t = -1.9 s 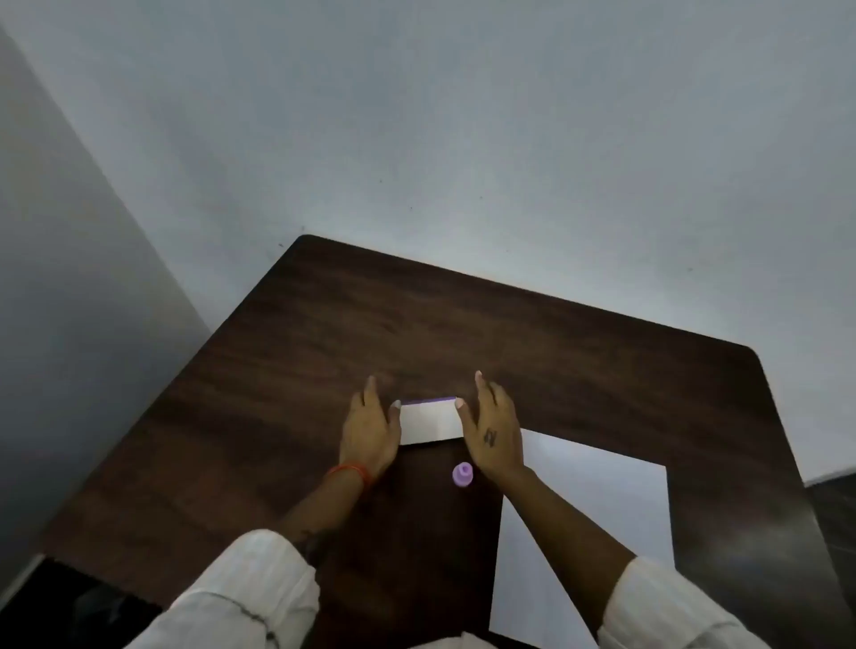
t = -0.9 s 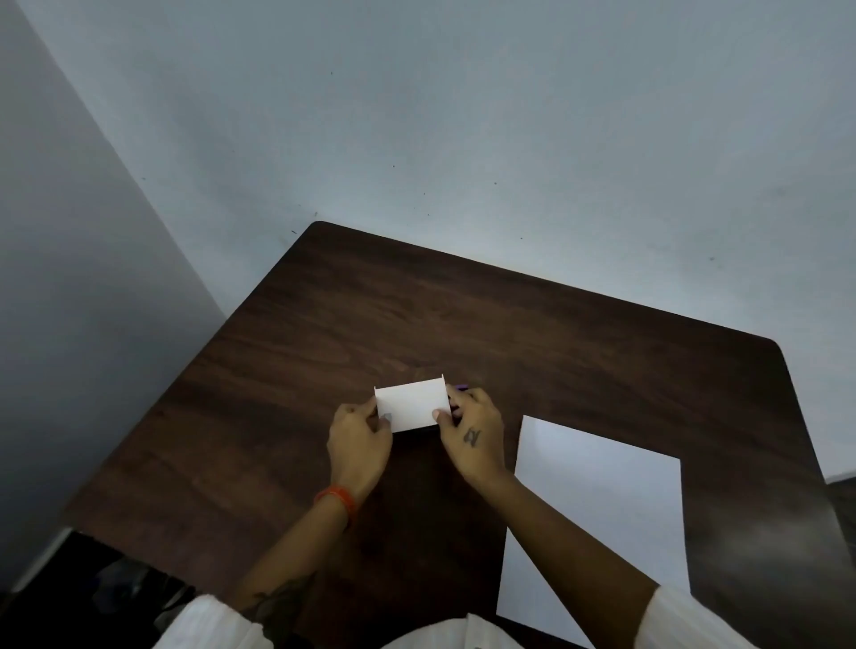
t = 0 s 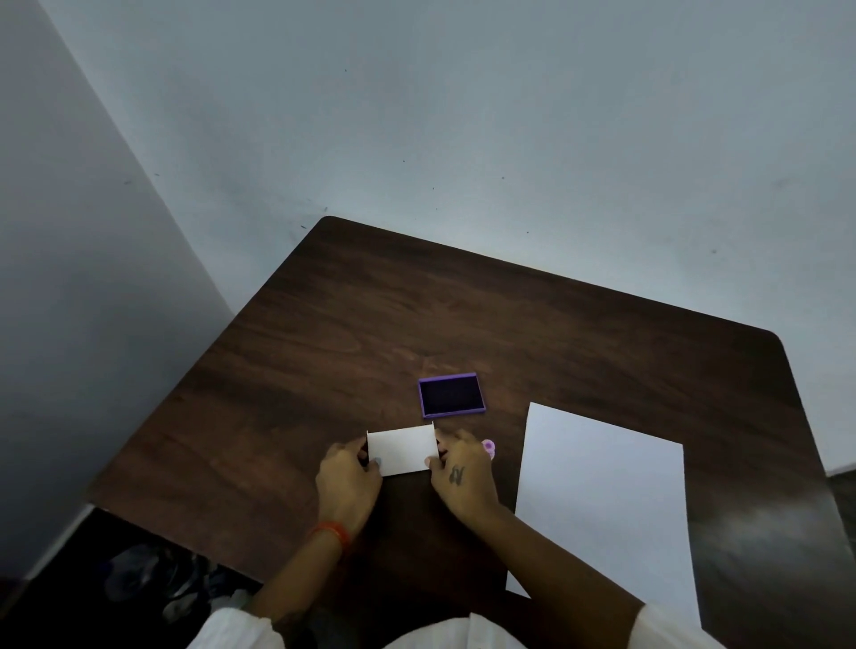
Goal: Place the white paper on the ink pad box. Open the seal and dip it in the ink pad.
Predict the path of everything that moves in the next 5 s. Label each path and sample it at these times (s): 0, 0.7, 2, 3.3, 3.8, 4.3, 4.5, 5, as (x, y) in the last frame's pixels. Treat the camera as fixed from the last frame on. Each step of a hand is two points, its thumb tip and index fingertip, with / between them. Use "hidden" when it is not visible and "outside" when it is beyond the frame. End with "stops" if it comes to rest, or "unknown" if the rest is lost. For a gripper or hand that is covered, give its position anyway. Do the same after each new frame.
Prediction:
small lilac seal stamp: (488, 447) (486, 446) (507, 429) (531, 414) (511, 396) (441, 384) (432, 397) (432, 399)
round lilac seal cap: (488, 455) hidden (498, 430) (493, 459) stops
left hand: (376, 455)/(369, 433) (481, 461)/(481, 425) (502, 435)/(505, 420) (492, 464)/(493, 453) (441, 409)/(435, 379) (435, 415)/(420, 371) stops
right hand: (428, 453)/(437, 423) (478, 433)/(485, 430) (507, 418)/(506, 417) (534, 426)/(527, 412) (515, 409)/(506, 390) (443, 381)/(438, 375) (436, 395)/(427, 380) (435, 400)/(426, 380)

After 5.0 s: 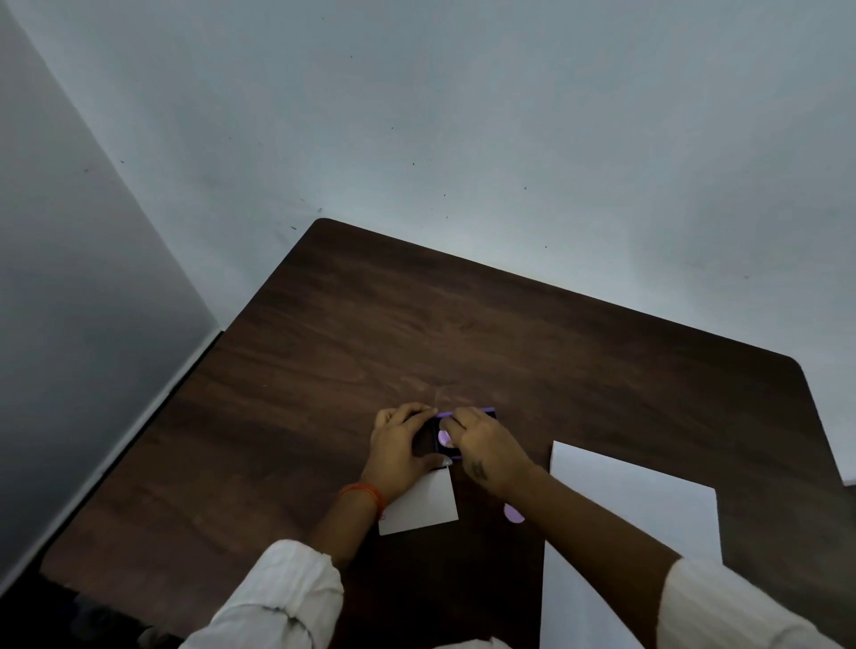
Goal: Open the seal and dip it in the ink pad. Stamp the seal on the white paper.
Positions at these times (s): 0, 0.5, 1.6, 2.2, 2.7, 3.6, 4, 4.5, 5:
small lilac seal stamp: (447, 436) (449, 425) (451, 444) (449, 442) (462, 441) (459, 440) (511, 422) (626, 481) (613, 467)
left hand: (450, 454)/(435, 403) (448, 451)/(434, 401) (448, 453)/(435, 397) (448, 451)/(435, 397) (449, 450)/(434, 396) (449, 451)/(435, 398) (451, 451)/(437, 398) (501, 451)/(490, 402) (560, 488)/(561, 434)
right hand: (452, 440)/(440, 414) (453, 431)/(444, 411) (454, 444)/(445, 429) (453, 441)/(444, 424) (464, 440)/(459, 423) (463, 442)/(454, 427) (510, 428)/(501, 416) (626, 487)/(614, 475) (615, 465)/(611, 464)

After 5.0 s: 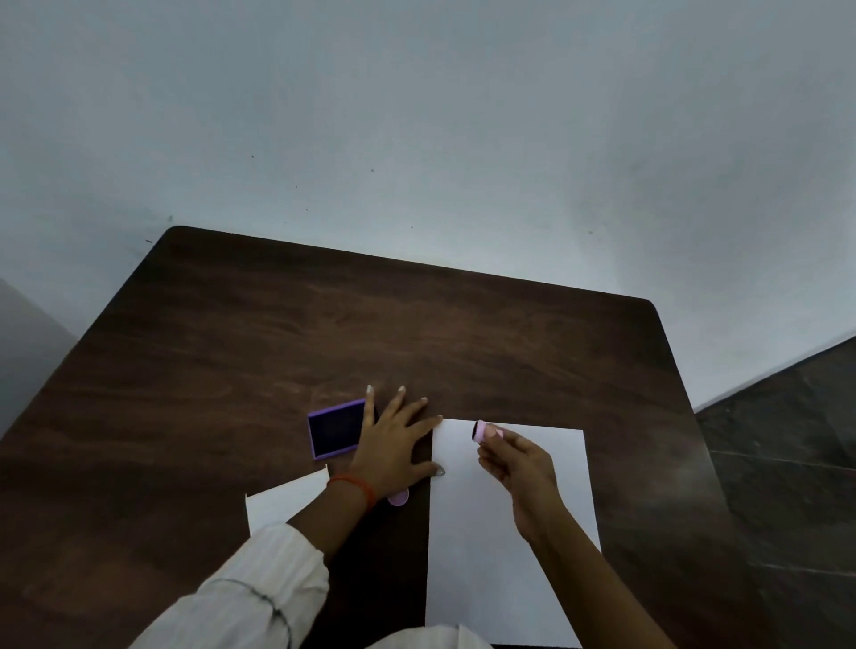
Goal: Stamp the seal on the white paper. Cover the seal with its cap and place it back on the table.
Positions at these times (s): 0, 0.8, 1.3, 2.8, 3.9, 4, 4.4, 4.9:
small lilac seal stamp: (483, 432) (448, 427) (444, 426) (443, 427) (467, 489) (467, 490) (444, 479) (425, 494)
left hand: (443, 462)/(441, 409) (441, 465)/(438, 412) (440, 465)/(439, 411) (443, 465)/(438, 411) (403, 495)/(408, 474) (405, 498)/(408, 476) (410, 488)/(406, 468) (407, 509)/(405, 483)
right hand: (483, 430)/(482, 430) (439, 416)/(451, 415) (438, 415)/(451, 417) (433, 432)/(440, 425) (471, 489)/(456, 490) (470, 490)/(454, 492) (447, 478)/(437, 473) (413, 495)/(418, 477)

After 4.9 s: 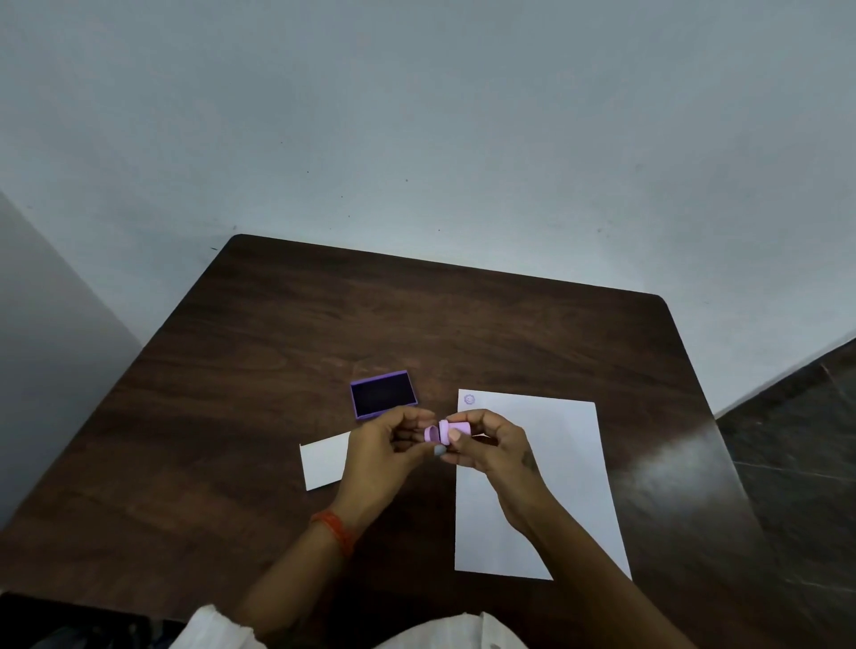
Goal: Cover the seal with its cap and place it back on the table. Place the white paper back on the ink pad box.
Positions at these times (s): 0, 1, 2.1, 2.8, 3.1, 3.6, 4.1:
white rectangular ink pad cover: (328, 460) (328, 460) (328, 460) (342, 456) (341, 457) (364, 404) (390, 400)
small lilac seal stamp: (453, 431) (448, 441) (437, 435) (430, 437) stops
left hand: (438, 442)/(437, 417) (439, 450)/(433, 434) (415, 457)/(405, 419) (316, 449)/(295, 423) (326, 466)/(296, 449) (343, 412)/(322, 390) (371, 402)/(353, 388)
right hand: (443, 429)/(447, 418) (435, 441)/(435, 428) (430, 424)/(428, 438) (364, 441)/(373, 423) (359, 457)/(368, 427) (383, 403)/(387, 381) (407, 392)/(414, 379)

